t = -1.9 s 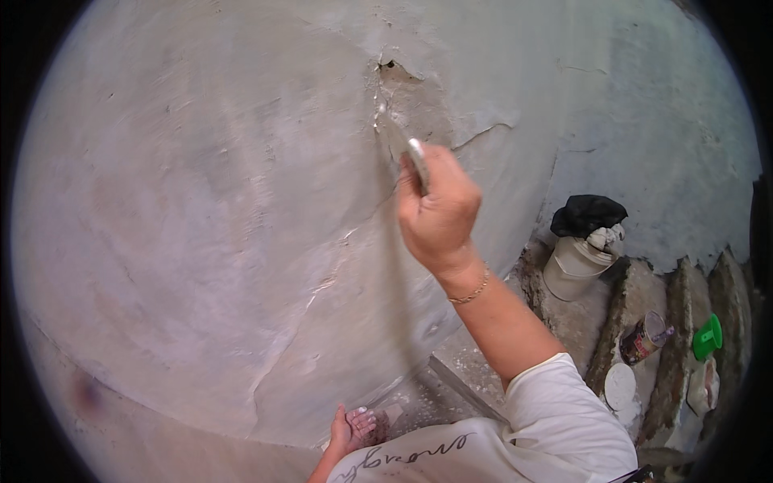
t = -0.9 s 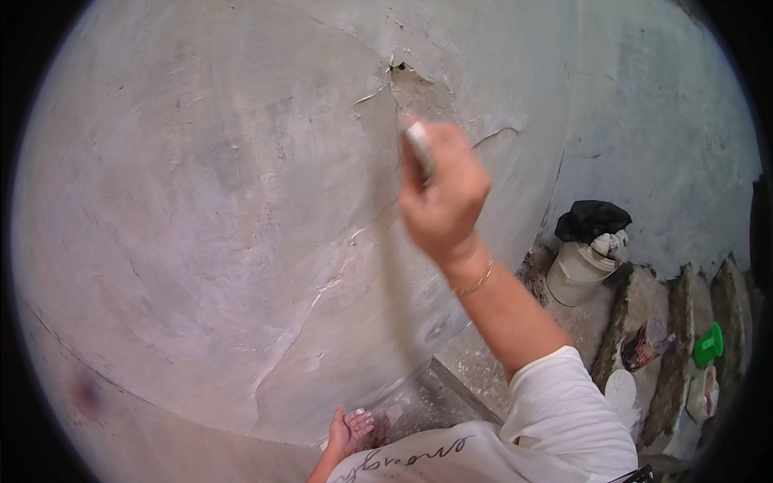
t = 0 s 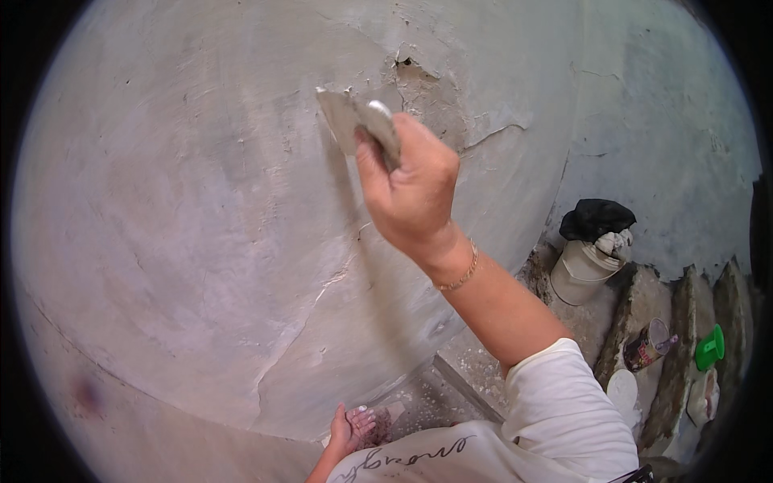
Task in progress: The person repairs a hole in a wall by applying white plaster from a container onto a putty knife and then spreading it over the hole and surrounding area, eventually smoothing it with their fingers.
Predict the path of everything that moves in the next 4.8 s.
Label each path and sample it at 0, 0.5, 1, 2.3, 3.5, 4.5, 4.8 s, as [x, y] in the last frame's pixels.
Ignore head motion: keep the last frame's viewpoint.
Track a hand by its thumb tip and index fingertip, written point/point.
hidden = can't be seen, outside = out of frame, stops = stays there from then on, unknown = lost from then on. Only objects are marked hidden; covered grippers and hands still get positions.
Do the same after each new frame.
flat metal putty knife: [358, 123] [471, 78] [456, 89] [421, 152] [467, 45] [415, 201] [421, 103]
right hand: [373, 137]/[376, 127] [473, 85]/[471, 81] [461, 85]/[466, 84] [444, 181]/[437, 152] [474, 59]/[456, 34] [439, 218]/[425, 189] [440, 137]/[427, 105]

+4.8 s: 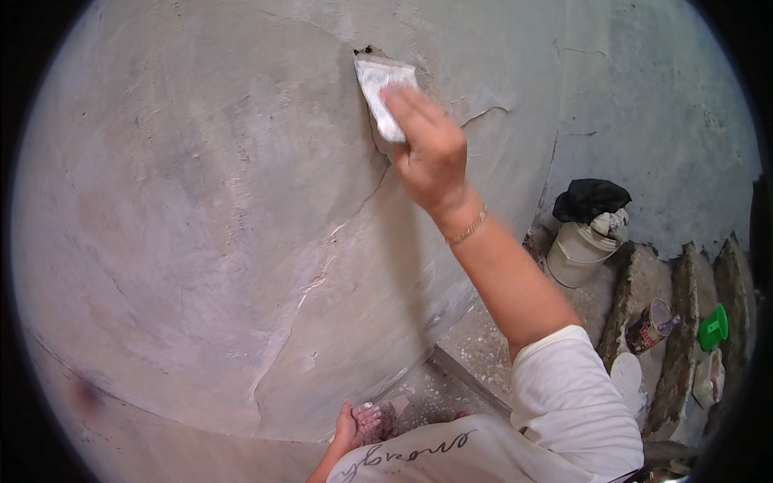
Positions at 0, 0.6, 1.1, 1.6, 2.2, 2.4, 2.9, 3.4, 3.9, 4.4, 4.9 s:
flat metal putty knife: [385, 93] [393, 139] [389, 116] [405, 108] [494, 102] [403, 151] [461, 56] [398, 99] [454, 65] [397, 25] [396, 77]
left hand: [345, 400]/[369, 407] [345, 400]/[371, 407] [344, 401]/[370, 407] [345, 402]/[370, 408] [345, 405]/[369, 410] [349, 407]/[373, 411] [353, 420]/[375, 422] [346, 441]/[367, 439] [353, 422]/[372, 422] [350, 422]/[369, 422] [353, 414]/[374, 414]
right hand: [409, 127]/[391, 95] [413, 167]/[394, 138] [409, 150]/[391, 118] [426, 143]/[412, 106] [495, 112]/[495, 106] [418, 178]/[408, 150] [465, 82]/[466, 50] [419, 125]/[402, 103] [465, 73]/[455, 63] [409, 28]/[394, 20] [416, 75]/[408, 59]

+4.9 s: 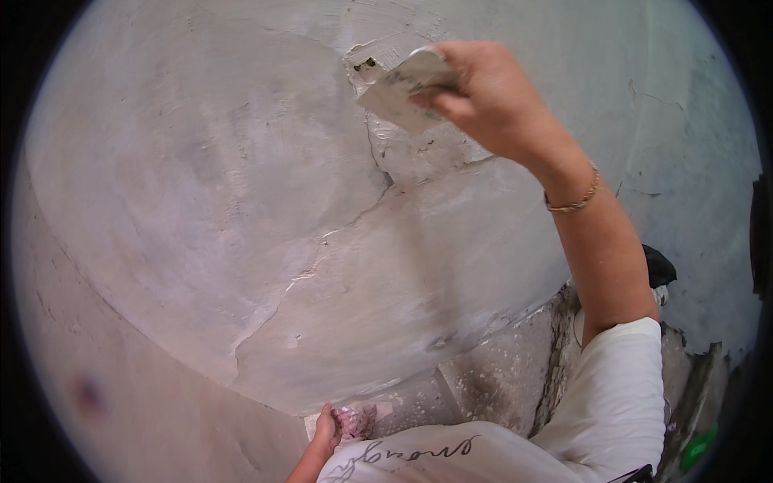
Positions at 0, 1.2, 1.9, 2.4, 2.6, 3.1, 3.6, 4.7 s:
flat metal putty knife: [408, 92] [367, 65] [390, 91] [450, 150] [509, 75] [473, 89] [401, 84] [425, 72]
left hand: [325, 402]/[344, 410] [324, 402]/[343, 412] [324, 400]/[343, 411] [313, 398]/[332, 409] [315, 396]/[334, 409] [311, 387]/[330, 400] [306, 396]/[323, 408] [307, 398]/[325, 410]
right hand: [429, 92]/[426, 73] [403, 84]/[392, 85] [386, 124]/[385, 89] [441, 152]/[441, 125] [511, 84]/[510, 68] [473, 94]/[480, 85] [407, 109]/[404, 84] [438, 69]/[430, 55]

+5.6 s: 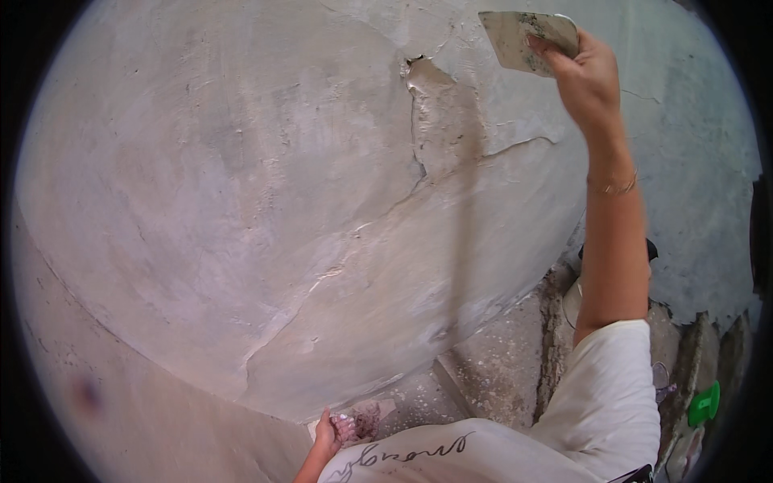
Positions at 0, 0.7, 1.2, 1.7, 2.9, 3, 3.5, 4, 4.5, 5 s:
flat metal putty knife: [528, 42] [500, 72] [461, 85] [428, 187] [441, 212] [419, 266] [513, 394] [583, 438] [613, 464] [607, 463]
left hand: [324, 408]/[342, 418] [321, 406]/[339, 417] [319, 401]/[338, 411] [321, 400]/[339, 411] [326, 402]/[342, 414] [326, 402]/[342, 413] [334, 418]/[336, 420] [348, 407]/[345, 409] [354, 421]/[349, 424] [386, 426]/[379, 427]
right hand: [533, 42]/[530, 28] [500, 89]/[502, 72] [475, 88]/[459, 65] [448, 201]/[431, 183] [451, 237]/[448, 213] [433, 285]/[427, 266] [515, 392]/[516, 389] [589, 439]/[592, 435] [618, 465]/[621, 461] [612, 463]/[615, 459]

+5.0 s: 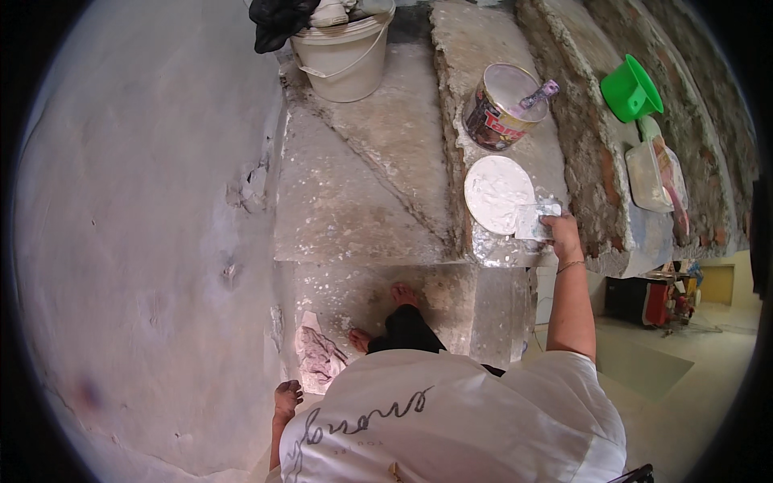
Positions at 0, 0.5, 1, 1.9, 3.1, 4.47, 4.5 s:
left hand: [297, 381]/[298, 383] [302, 358]/[302, 357] [306, 360]/[305, 357] [315, 344]/[314, 339] [314, 347]/[312, 342] unknown
right hand: [545, 219]/[545, 208] [545, 216]/[545, 207] [546, 213]/[547, 202] [506, 216]/[516, 190] [497, 190]/[499, 182] [517, 191]/[518, 191] [517, 191]/[517, 191]

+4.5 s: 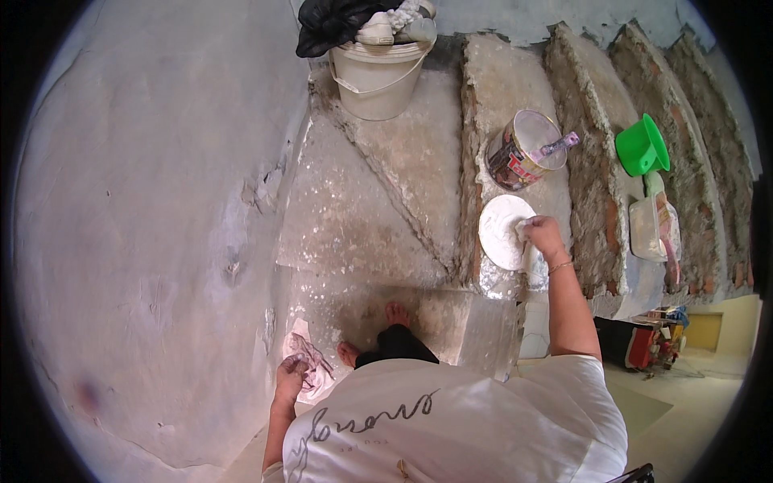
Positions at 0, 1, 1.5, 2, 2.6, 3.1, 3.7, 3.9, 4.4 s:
right hand: [525, 230]/[525, 230] [553, 219]/[546, 214] [257, 203]/[194, 172] unknown

